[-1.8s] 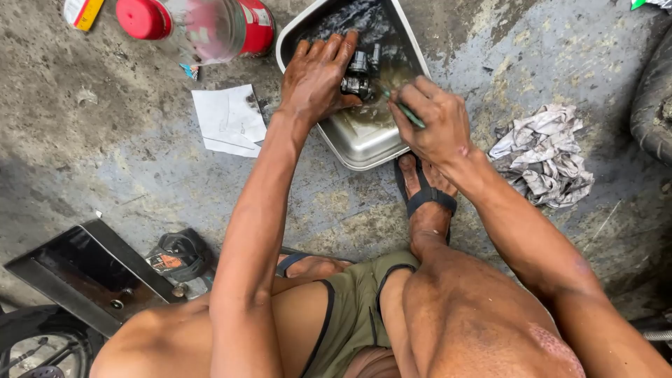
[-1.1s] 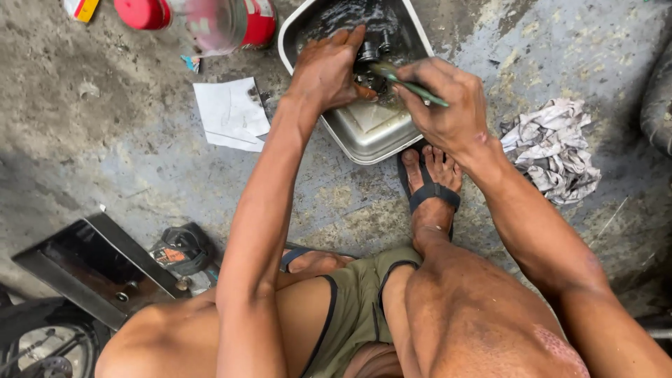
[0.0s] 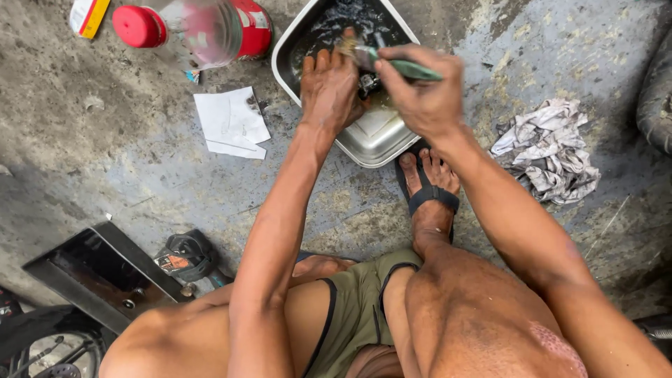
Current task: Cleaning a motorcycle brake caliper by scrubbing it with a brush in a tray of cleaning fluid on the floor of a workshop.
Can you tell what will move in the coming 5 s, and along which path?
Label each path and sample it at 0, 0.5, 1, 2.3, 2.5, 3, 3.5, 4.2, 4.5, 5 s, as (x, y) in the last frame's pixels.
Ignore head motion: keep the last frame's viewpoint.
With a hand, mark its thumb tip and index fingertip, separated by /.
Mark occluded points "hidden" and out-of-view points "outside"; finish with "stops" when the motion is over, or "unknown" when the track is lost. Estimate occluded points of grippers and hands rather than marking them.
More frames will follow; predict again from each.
black brake caliper: (366, 78) (346, 60) (352, 70) (346, 56) (358, 58) (356, 67) (349, 63) (358, 74) (358, 76) (347, 60)
green-handled paintbrush: (391, 63) (387, 89) (384, 59) (405, 57) (399, 60) (383, 75) (396, 95) (392, 87) (411, 84) (402, 87)
left hand: (358, 68)/(358, 39) (313, 81)/(326, 24) (355, 83)/(338, 27) (335, 74)/(316, 8) (352, 59)/(344, 49) (339, 78)/(336, 16) (336, 54)/(339, 14) (347, 73)/(359, 43) (354, 78)/(371, 51) (339, 65)/(340, 31)
right hand: (381, 65)/(377, 60) (382, 78)/(385, 81) (374, 61)/(373, 54) (395, 54)/(394, 61) (396, 54)/(402, 68) (377, 73)/(384, 84) (398, 106)/(394, 110) (391, 87)/(396, 102) (403, 83)/(402, 97) (402, 79)/(402, 82)

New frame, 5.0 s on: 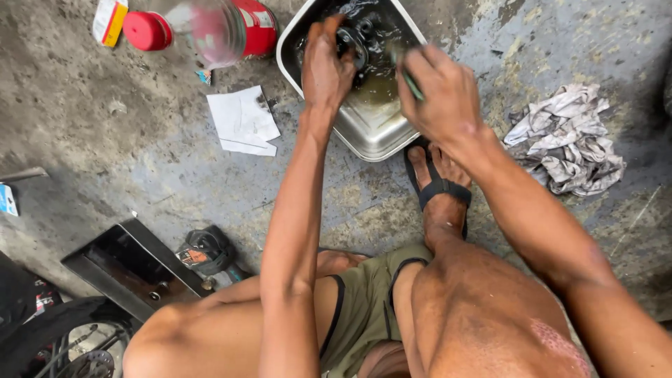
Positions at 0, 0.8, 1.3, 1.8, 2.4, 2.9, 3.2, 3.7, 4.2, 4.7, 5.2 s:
black brake caliper: (352, 50) (338, 53) (343, 54) (351, 64) (344, 81) (336, 75) (337, 68) (356, 81) (367, 73) (334, 69) (326, 68)
green-handled paintbrush: (406, 76) (374, 61) (391, 54) (415, 73) (430, 68) (425, 110) (397, 122) (391, 110) (390, 118) (396, 125) (416, 123)
left hand: (344, 57)/(344, 22) (334, 51)/(325, 24) (331, 59)/(319, 25) (310, 45)/(333, 28) (297, 56)/(338, 41) (313, 73)/(325, 25) (313, 53)/(329, 24) (339, 62)/(358, 29) (309, 49)/(363, 26) (311, 60)/(327, 14) (290, 57)/(308, 15)
right hand: (406, 67)/(406, 71) (365, 60)/(365, 62) (365, 56)/(364, 40) (366, 90)/(380, 49) (428, 69)/(415, 57) (408, 109)/(415, 101) (378, 134)/(384, 119) (392, 113)/(387, 111) (392, 122)/(387, 122) (400, 130)/(409, 140) (398, 124)/(399, 107)

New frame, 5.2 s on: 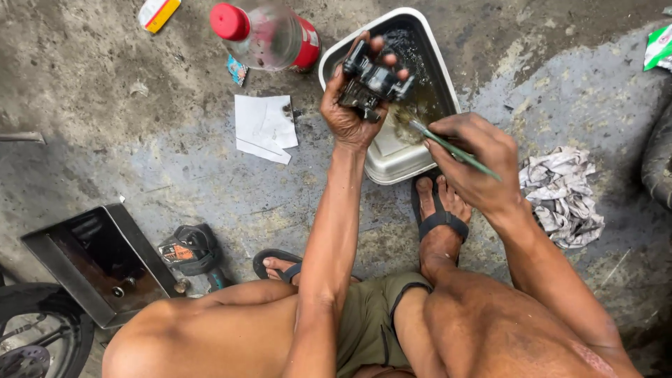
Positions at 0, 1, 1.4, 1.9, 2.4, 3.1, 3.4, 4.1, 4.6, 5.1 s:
black brake caliper: (371, 84) (386, 83) (390, 99) (369, 88) (384, 113) (378, 91) (391, 86) (379, 93) (394, 95) (381, 96)
green-handled paintbrush: (446, 145) (464, 134) (461, 104) (448, 121) (456, 115) (459, 131) (483, 123) (426, 130) (526, 95) (471, 62)
left hand: (341, 68)/(366, 36) (359, 74)/(402, 48) (386, 83)/(410, 72) (343, 67)/(362, 51) (372, 98)/(381, 78) (363, 91)/(372, 45) (380, 91)/(376, 46) (366, 103)/(367, 53) (385, 106)/(394, 63) (374, 93)/(376, 64)
right hand: (430, 144)/(434, 128) (437, 131)/(438, 134) (437, 102)/(444, 112) (429, 115)/(427, 118) (430, 112)/(434, 115) (435, 121)/(433, 118) (430, 103)/(440, 122) (404, 134)/(405, 126) (446, 98)/(456, 100) (426, 68)/(429, 56)

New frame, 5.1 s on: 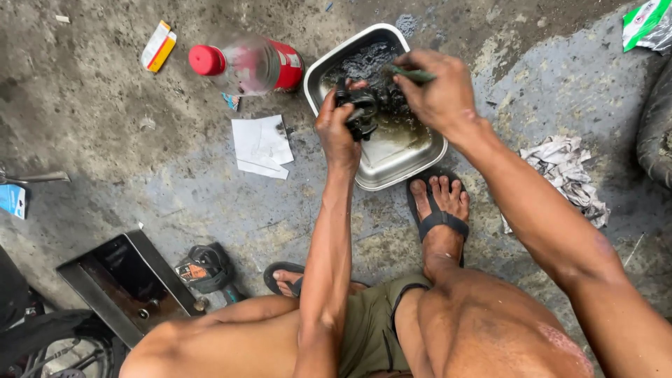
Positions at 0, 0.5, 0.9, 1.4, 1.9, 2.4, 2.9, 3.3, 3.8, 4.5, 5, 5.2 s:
black brake caliper: (359, 108) (373, 90) (366, 110) (330, 121) (318, 130) (317, 136) (321, 138) (331, 148) (337, 135) stops
green-handled paintbrush: (407, 75) (409, 117) (385, 117) (367, 103) (347, 150) stops
left hand: (351, 106)/(350, 80) (355, 97)/(347, 65) (344, 82)/(349, 69) (310, 101)/(321, 71) (300, 113)/(314, 70) (296, 116)/(310, 79) (300, 121)/(315, 87) (304, 120)/(318, 103) (314, 110)/(332, 88) (310, 105)/(329, 82) (314, 106)/(332, 85) (314, 107)/(331, 87)
right hand: (396, 78)/(397, 67) (402, 105)/(399, 91) (387, 121)/(393, 107) (368, 103)/(369, 78) (364, 129)/(349, 87) (353, 136)/(361, 81) (377, 119)/(369, 77) (376, 127)/(366, 98) (359, 125)/(358, 99) (353, 126)/(348, 82) (374, 111)/(368, 92) (356, 124)/(357, 78)

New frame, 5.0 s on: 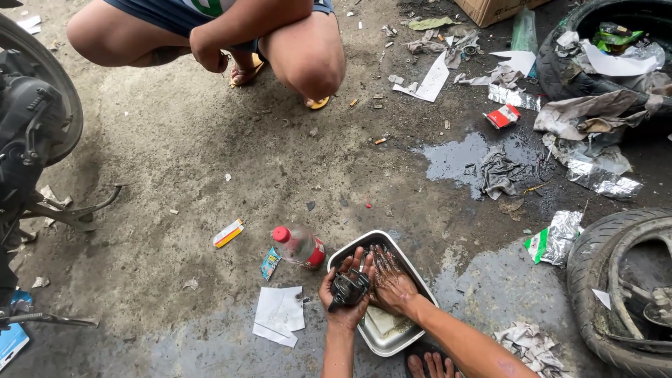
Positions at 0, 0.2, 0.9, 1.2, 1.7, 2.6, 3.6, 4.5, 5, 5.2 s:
green-handled paintbrush: (360, 292) (360, 292) (360, 292) (360, 292) (360, 292) (360, 292) (360, 292) (360, 292) (371, 309) (375, 284)
left hand: (335, 270)/(349, 257) (335, 271)/(348, 258) (333, 270)/(347, 258) (333, 272)/(348, 259) (327, 270)/(340, 251) (323, 274)/(340, 254) (326, 273)/(342, 255) (322, 263)/(336, 247) (333, 268)/(340, 251) (335, 270)/(340, 252)
right hand: (374, 288)/(370, 275) (361, 295)/(363, 262) (381, 282)/(389, 286) (376, 285)/(390, 290) (378, 271)/(382, 279) (367, 273)/(378, 264) (367, 276)/(376, 267) (377, 289)/(363, 279) (382, 303)/(365, 301) (392, 286)/(383, 275)

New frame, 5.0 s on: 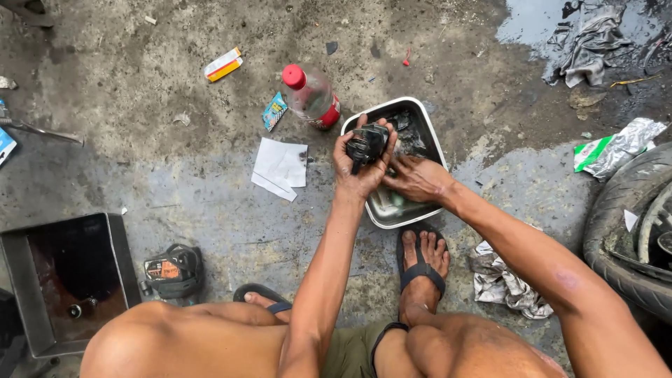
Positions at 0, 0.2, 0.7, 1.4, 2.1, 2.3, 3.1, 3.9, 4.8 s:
black brake caliper: (368, 145) (367, 147) (388, 158) (381, 149) (381, 146) (388, 148) (372, 145) (380, 151) (378, 148)
green-handled paintbrush: (394, 192) (403, 164) (434, 148) (434, 161) (411, 161) (425, 155) (406, 168) (420, 153) (417, 160)
left hand: (352, 134)/(364, 115) (354, 137)/(364, 116) (383, 143)/(387, 124) (378, 132)/(374, 117) (370, 132)/(376, 121) (379, 115)/(375, 116) (355, 120)/(356, 111) (376, 135)/(367, 122) (367, 123)/(360, 119)
right hand: (397, 182)/(378, 176) (411, 166)/(404, 153) (412, 148)/(419, 151) (413, 162)/(419, 162) (408, 177)/(409, 172) (404, 165)/(408, 164) (402, 167)/(406, 165) (407, 157)/(408, 155) (410, 166)/(411, 163)

